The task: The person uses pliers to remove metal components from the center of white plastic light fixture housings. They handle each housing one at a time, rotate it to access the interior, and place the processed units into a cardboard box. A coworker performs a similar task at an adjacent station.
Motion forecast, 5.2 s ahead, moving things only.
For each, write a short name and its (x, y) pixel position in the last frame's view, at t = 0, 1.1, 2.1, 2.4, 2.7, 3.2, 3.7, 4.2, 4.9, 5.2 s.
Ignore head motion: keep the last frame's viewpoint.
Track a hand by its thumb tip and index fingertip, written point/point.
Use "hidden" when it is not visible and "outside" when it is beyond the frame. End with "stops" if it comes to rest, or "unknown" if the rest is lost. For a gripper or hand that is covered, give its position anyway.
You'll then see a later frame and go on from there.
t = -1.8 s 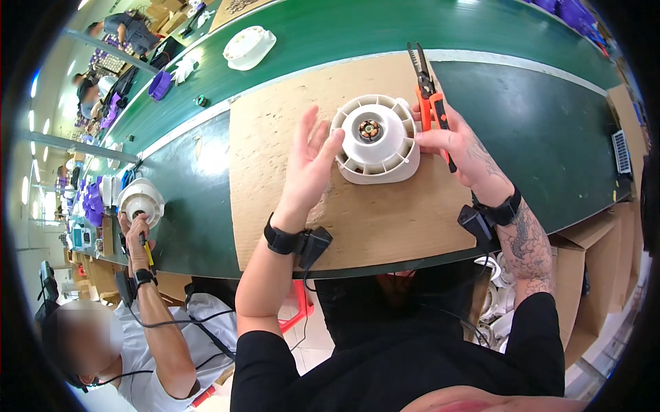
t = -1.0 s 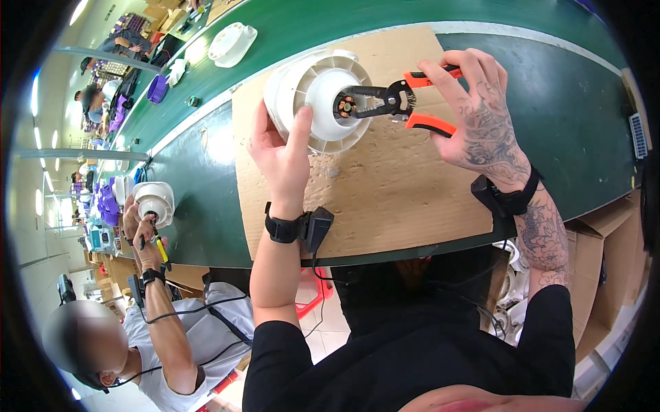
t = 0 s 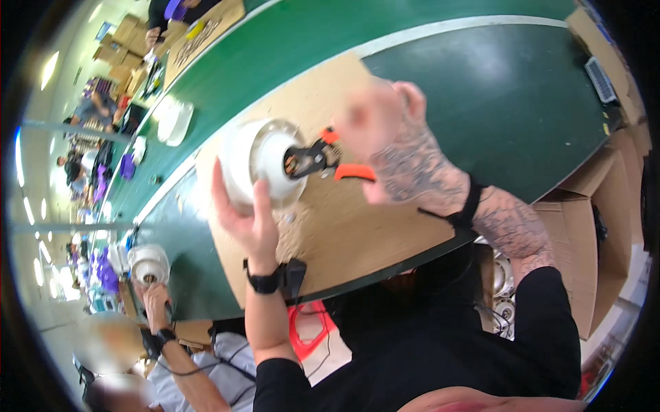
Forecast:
white plastic housing: (264, 163) (269, 160) (268, 153) (267, 154) (268, 159) (270, 161) (272, 161) (277, 158) (264, 175) (270, 170)
orange-handled pliers: (332, 158) (342, 148) (343, 153) (359, 163) (343, 159) (372, 157) (346, 159) (341, 156) (337, 162) (346, 167)
left hand: (263, 181)/(217, 159) (277, 179)/(231, 153) (280, 162)/(249, 154) (278, 166)/(249, 156) (257, 164)/(241, 151) (257, 159)/(244, 149) (254, 162)/(242, 151) (256, 160)/(247, 149) (271, 172)/(246, 164) (275, 169)/(247, 160)
right hand: (373, 172)/(345, 125) (378, 165)/(355, 120) (378, 180)/(369, 137) (369, 201)/(375, 165) (365, 208)/(367, 159) (395, 200)/(387, 165) (387, 189)/(374, 139) (381, 190)/(366, 135) (384, 191)/(366, 142) (379, 201)/(378, 162)

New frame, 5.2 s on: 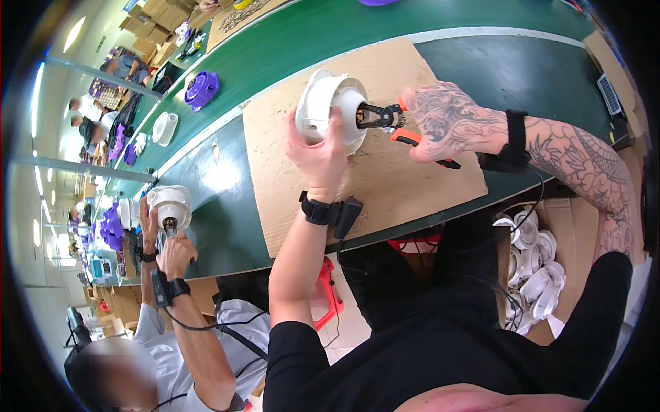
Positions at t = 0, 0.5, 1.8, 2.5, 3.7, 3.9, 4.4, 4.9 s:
orange-handled pliers: (398, 117) (399, 120) (414, 73) (392, 35) (400, 71) (399, 59) (392, 63) (385, 62)
left hand: (339, 109)/(310, 102) (327, 111)/(313, 104) (290, 99)/(295, 92) (301, 102)/(313, 99) (317, 102)/(297, 104) (325, 112)/(302, 99) (323, 119)/(304, 97) (316, 117)/(300, 100)
right hand: (424, 146)/(423, 118) (429, 154)/(425, 118) (433, 69)/(399, 75) (399, 45)/(386, 47) (436, 72)/(397, 55) (432, 66)/(399, 45) (429, 70)/(398, 45) (427, 75)/(395, 42)

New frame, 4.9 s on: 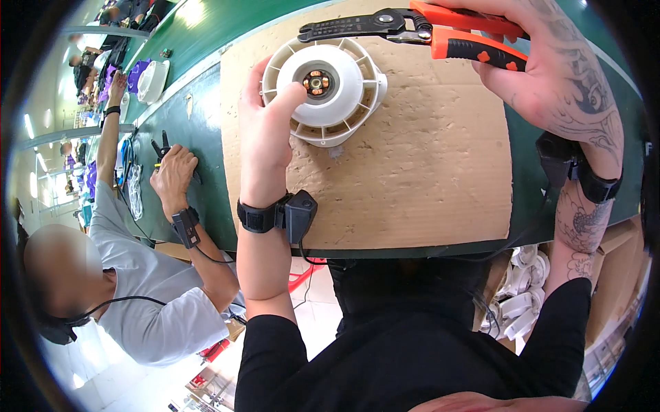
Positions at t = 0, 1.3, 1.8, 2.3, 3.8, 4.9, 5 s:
white plastic housing: (323, 90) (387, 101) (392, 100) (391, 100) (299, 76) (346, 44) (344, 52)
orange-handled pliers: (425, 28) (452, 106) (454, 102) (445, 107) (445, 108) (460, 114) (466, 97)
left hand: (300, 86)/(285, 55) (355, 73)/(360, 47) (360, 70)/(366, 49) (362, 70)/(366, 51) (329, 83)/(299, 59) (364, 96)/(257, 43) (379, 96)/(271, 38)
right hand: (495, 76)/outside (526, 148)/(477, 66) (514, 135)/(468, 50) (493, 140)/(468, 72) (464, 164)/(456, 118) (469, 156)/(467, 94) (471, 141)/(484, 76)

